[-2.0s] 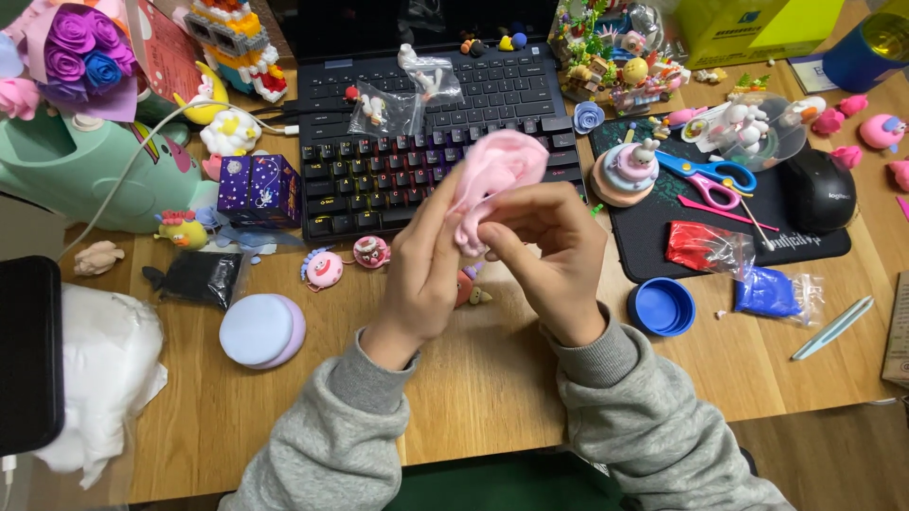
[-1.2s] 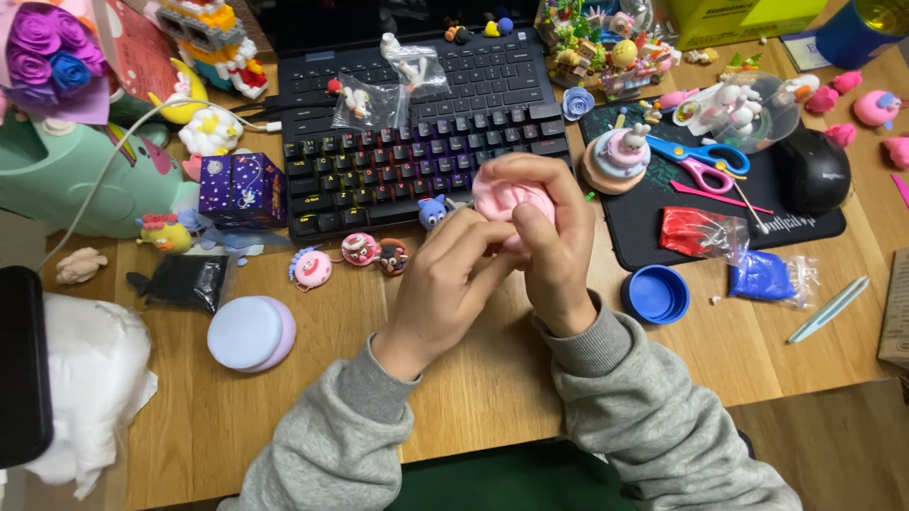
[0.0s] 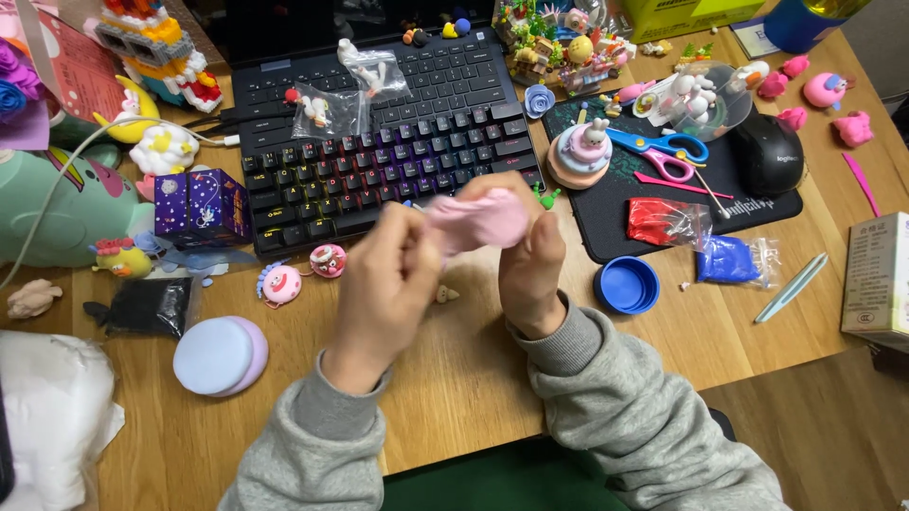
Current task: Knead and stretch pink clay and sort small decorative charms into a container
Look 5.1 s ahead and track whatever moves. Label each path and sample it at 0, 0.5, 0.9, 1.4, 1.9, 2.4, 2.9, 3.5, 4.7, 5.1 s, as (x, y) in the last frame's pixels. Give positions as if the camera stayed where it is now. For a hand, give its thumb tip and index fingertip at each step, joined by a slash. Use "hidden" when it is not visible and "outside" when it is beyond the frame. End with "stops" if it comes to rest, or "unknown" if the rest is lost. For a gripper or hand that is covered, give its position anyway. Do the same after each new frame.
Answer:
pink clay lump: (476, 223) (406, 236) (409, 234) (410, 230) (414, 251) (426, 235) (475, 220) (402, 252) (338, 249) (339, 235)
clear plastic cup: (706, 101) (706, 101) (706, 101) (706, 101) (706, 101) (706, 101) (706, 101) (706, 101) (675, 202) (522, 363)
left hand: (435, 241)/(430, 246) (363, 220)/(389, 228) (437, 254)/(397, 223) (408, 238)/(393, 207) (396, 242)/(411, 232) (416, 257)/(410, 172) (454, 258)/(457, 195) (409, 226)/(398, 157) (373, 228)/(359, 213) (398, 216)/(338, 185)
right hand: (521, 226)/(469, 204) (414, 263)/(430, 177) (425, 256)/(416, 221) (457, 212)/(437, 209) (445, 253)/(429, 162) (431, 242)/(427, 214) (508, 190)/(490, 187) (425, 296)/(429, 178) (698, 244)/(713, 253) (565, 401)/(550, 395)

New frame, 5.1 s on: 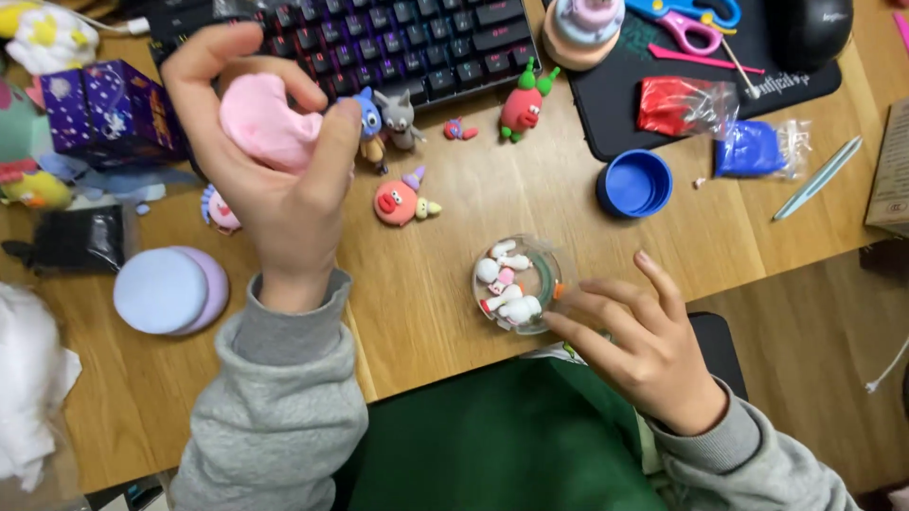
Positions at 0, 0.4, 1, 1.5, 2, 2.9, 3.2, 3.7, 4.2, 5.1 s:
pink clay lump: (270, 124) (283, 112) (290, 114) (291, 116) (447, 211) (432, 213) (430, 216) (429, 210) (383, 175) (352, 166)
white clay ball: (487, 270) (487, 270) (487, 270) (512, 202) (524, 219) (493, 203) (503, 206) (599, 198) (604, 238) (527, 273)
small white charm: (516, 263) (516, 263) (512, 257) (543, 192) (546, 206) (535, 175) stops
left hand: (351, 96)/(252, 44) (327, 125)/(268, 50) (333, 131)/(295, 70) (333, 130)/(304, 77) (514, 259)/(511, 188) (493, 222)/(511, 210) (495, 213)/(522, 237) (439, 153)/(502, 179) (372, 101)/(447, 126) (309, 76)/(388, 154)
right hand: (568, 317)/(550, 312) (567, 294)/(556, 275) (517, 260)/(535, 246) (556, 203)/(563, 192) (558, 213)/(566, 198) (544, 185)/(555, 173) (546, 194)/(563, 150) (612, 207)/(578, 196) (611, 250)/(598, 227) (526, 259)/(527, 248)

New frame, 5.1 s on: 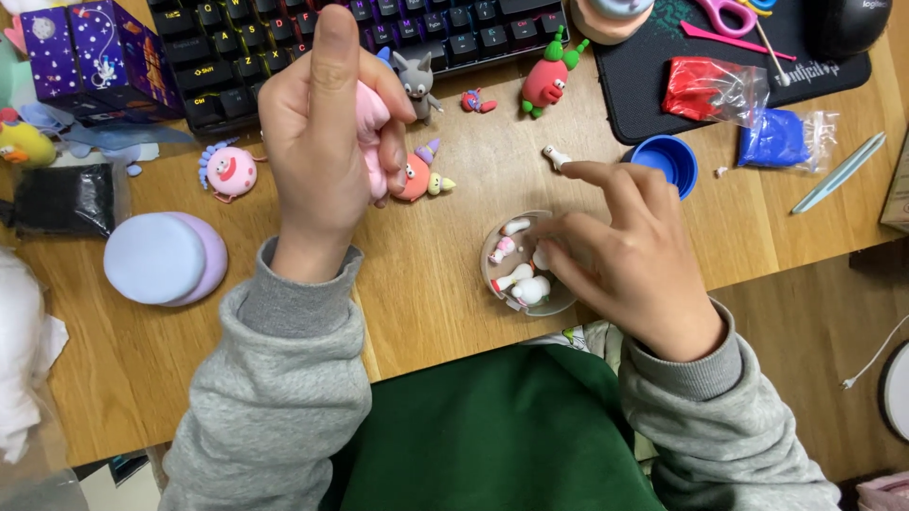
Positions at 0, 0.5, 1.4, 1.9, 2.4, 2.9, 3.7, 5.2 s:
pink clay lump: (371, 131) (375, 135) (369, 142) (467, 209) (462, 181) (413, 144) (340, 120) (349, 113)
white clay ball: (543, 257) hidden hidden hidden hidden (544, 234) stops
small white charm: (516, 226) (516, 226) (515, 217) (573, 231) (548, 179) (448, 306) (406, 268) (573, 145)
left hand: (330, 20)/(408, 120) (338, 26)/(413, 121) (344, 32)/(414, 125) (548, 238)/(571, 165) (544, 194)/(542, 159) (500, 135)/(484, 116) (415, 81)/(406, 90) (434, 90)/(415, 97)
right hand: (541, 242)/(543, 231) (515, 226)/(524, 222) (520, 214)/(530, 211) (581, 221)/(565, 232) (572, 229)/(551, 188) (625, 154)/(624, 148) (424, 267)/(435, 249) (596, 196)/(605, 131)

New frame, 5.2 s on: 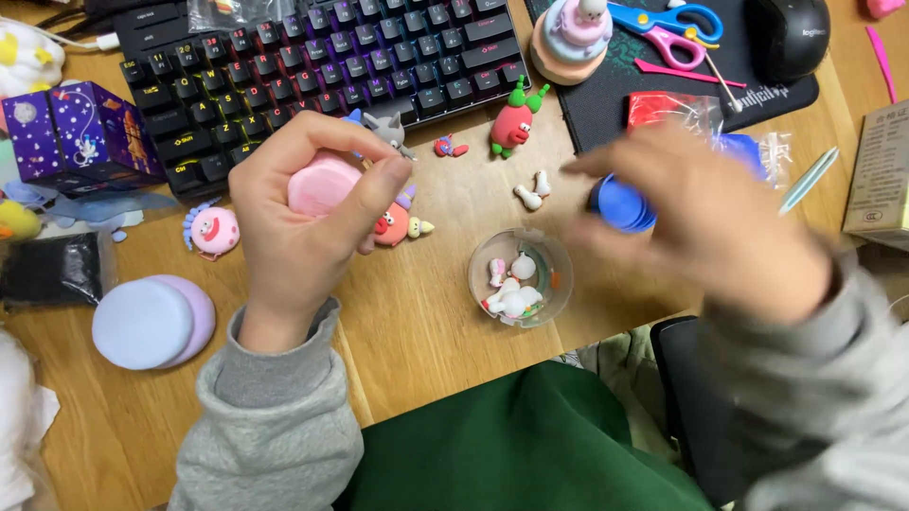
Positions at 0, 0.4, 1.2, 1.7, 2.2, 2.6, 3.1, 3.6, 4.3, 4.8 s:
pink clay lump: (324, 186) (318, 176) (318, 181) (444, 268) (444, 259) (434, 252) (393, 273) (386, 271) (386, 270) (384, 253)
clear plastic cup: (520, 277) (521, 285) (513, 329) (523, 308) (509, 307) (501, 300) (457, 330) (452, 327) (452, 325) (463, 301)
white clay ball: (523, 265) (523, 265) (521, 308) (531, 302) (518, 299) (496, 310) (467, 323) (462, 319) (462, 318) (473, 291)
small pink and white charm: (497, 271) (497, 271) (472, 310) (507, 279) (495, 273) (507, 278) (515, 254) (529, 223) (521, 220) (517, 208)
left hand: (403, 158)/(386, 165) (389, 139)/(373, 155) (387, 137)/(371, 156) (508, 296)/(515, 248) (506, 298)/(505, 254) (502, 291)/(499, 253) (453, 326)/(460, 275) (446, 328)/(453, 274) (446, 328)/(454, 275) (447, 300)/(452, 249)
right hand: (568, 235)/(570, 173) (509, 330)/(560, 240) (508, 375)/(540, 280) (518, 359)/(541, 284) (491, 286)/(514, 278) (503, 284)/(517, 270) (514, 250)/(526, 242) (528, 251)/(548, 232) (528, 227)/(542, 225) (557, 278)/(574, 249)

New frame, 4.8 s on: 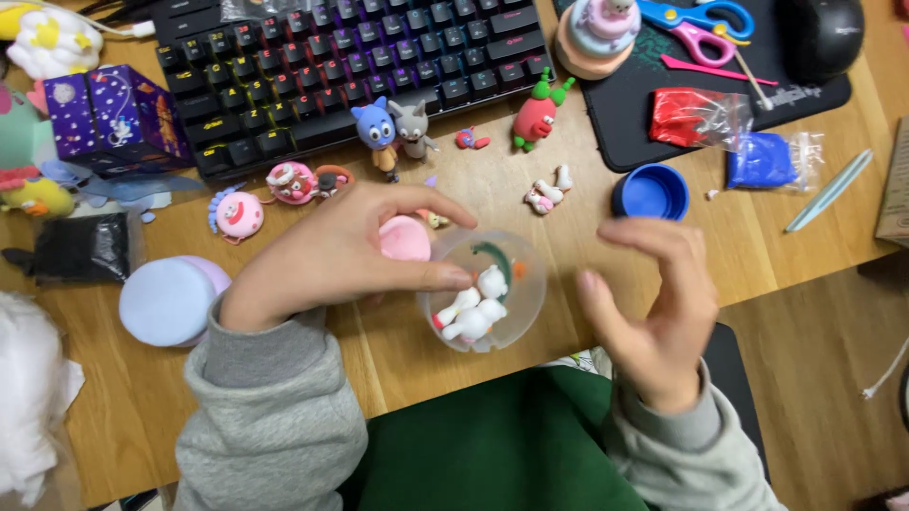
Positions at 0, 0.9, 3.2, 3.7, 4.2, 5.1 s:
pink clay lump: (405, 240) (427, 241) (400, 204) (455, 207) (425, 165) (360, 110)
clear plastic cup: (481, 291) (497, 296) outside stops
white clay ball: (491, 282) (500, 304) hidden hidden hidden hidden
left hand: (466, 288)/(472, 239) (482, 270)/(498, 247) (398, 173)/(375, 94) (433, 271)/(385, 99) (391, 198)/(296, 62) (365, 140)/(353, 87)
right hand: (578, 271)/(596, 242) (531, 308)/(525, 288) unknown

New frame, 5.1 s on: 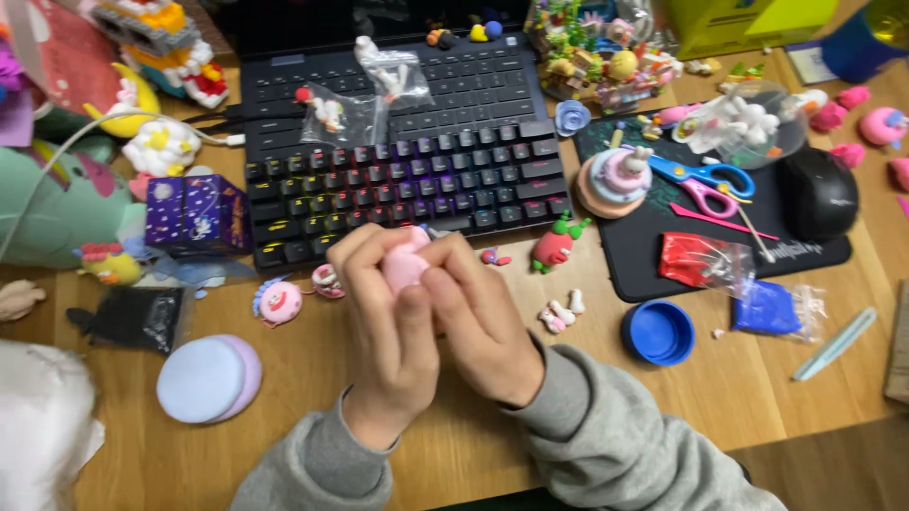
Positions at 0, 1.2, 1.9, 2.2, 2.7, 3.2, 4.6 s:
pink clay lump: (406, 263) (445, 303) (458, 242) (435, 278) (474, 274) (466, 289) (432, 289)
left hand: (408, 301)/(403, 241) (399, 277)/(405, 249) (416, 268)/(393, 231) (425, 272)/(425, 260) (454, 284)/(435, 301) (360, 276)/(411, 306) (454, 321)/(437, 221)
right hand: (437, 271)/(407, 275) (463, 227)/(456, 250) (437, 250)/(479, 206) (427, 272)/(431, 247) (566, 201)/(493, 260) (569, 177)/(492, 173) (456, 252)/(465, 234)

